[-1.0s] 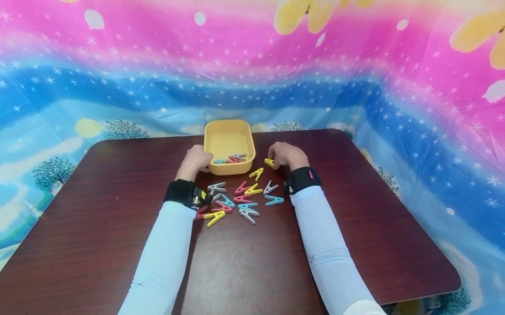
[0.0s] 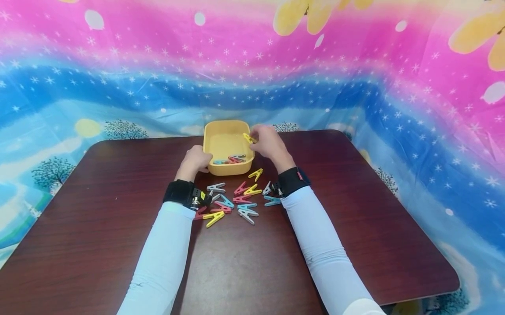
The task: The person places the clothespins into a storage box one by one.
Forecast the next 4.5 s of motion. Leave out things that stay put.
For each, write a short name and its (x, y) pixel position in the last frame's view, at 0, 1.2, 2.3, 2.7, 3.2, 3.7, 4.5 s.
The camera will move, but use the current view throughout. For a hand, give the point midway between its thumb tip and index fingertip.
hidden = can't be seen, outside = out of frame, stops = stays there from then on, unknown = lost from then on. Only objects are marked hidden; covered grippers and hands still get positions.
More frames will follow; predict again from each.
right hand: (252, 142) (247, 144) (264, 155) (262, 171) stops

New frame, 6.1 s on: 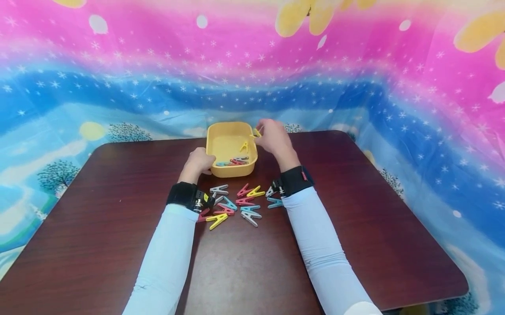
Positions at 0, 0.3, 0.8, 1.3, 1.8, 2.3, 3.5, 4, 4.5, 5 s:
yellow clothespin: (257, 133) (237, 139) (226, 151) (223, 156) stops
gray clothespin: (270, 192) hidden hidden hidden hidden hidden (270, 191) (268, 184) stops
right hand: (258, 135) (240, 141) (232, 150) (229, 152) (233, 147) (239, 139) (275, 191) (274, 185) (268, 181) (268, 182)

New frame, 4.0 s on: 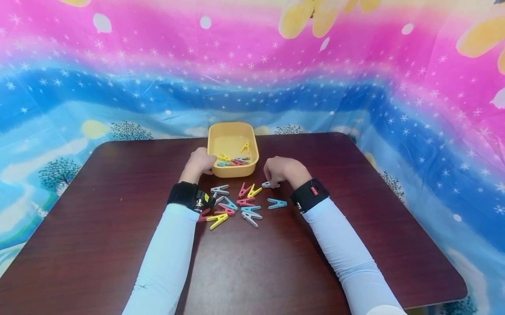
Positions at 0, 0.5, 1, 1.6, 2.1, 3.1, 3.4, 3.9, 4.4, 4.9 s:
gray clothespin: (269, 185) (268, 183) (267, 182) (267, 182) (270, 176) (245, 141) (243, 146) (242, 153) stops
right hand: (275, 186) (269, 182) (269, 183) (270, 183) (273, 178) (247, 144) (246, 148) (243, 151) (243, 151) (246, 148)

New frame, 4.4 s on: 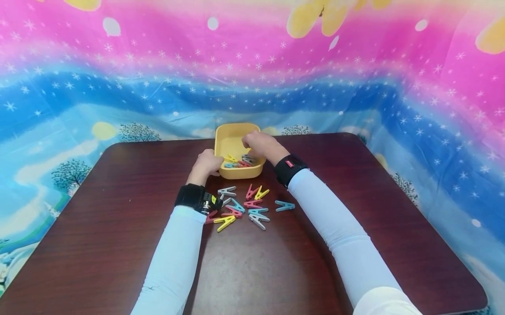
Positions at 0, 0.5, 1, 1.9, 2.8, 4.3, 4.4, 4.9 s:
light blue clothespin: (285, 206) (285, 206) (285, 206) (284, 206) (284, 205) (276, 177) (270, 171) (247, 154)
right hand: (250, 152) (253, 149) (273, 172) (281, 207) (282, 208) (275, 179) (270, 173) (249, 155)

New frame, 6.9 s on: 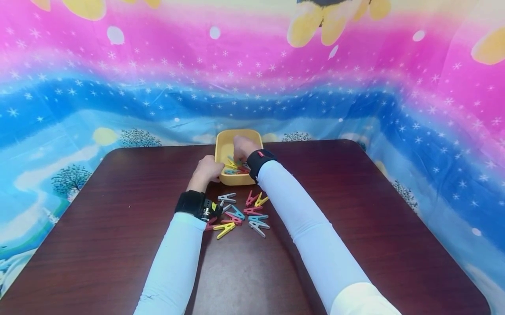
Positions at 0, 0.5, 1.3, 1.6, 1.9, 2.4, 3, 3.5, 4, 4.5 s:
right hand: (239, 158) (240, 156) (240, 154) (251, 168) (256, 180) (261, 198) (263, 203) stops

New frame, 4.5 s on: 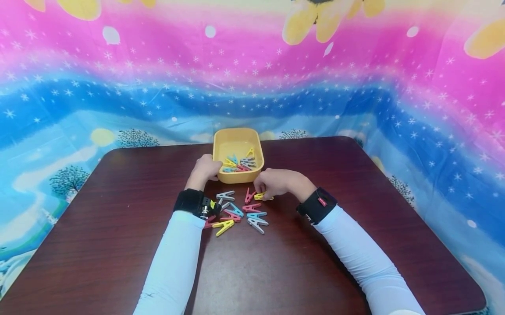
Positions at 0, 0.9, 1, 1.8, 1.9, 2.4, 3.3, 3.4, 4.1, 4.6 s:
yellow clothespin: (260, 196) (253, 192) (248, 184) (242, 139) (243, 138) (240, 151) (240, 154) stops
right hand: (263, 200) (256, 194) (253, 186) (246, 141) (245, 141) (241, 150) (242, 153) (243, 152) (245, 160) (241, 190)

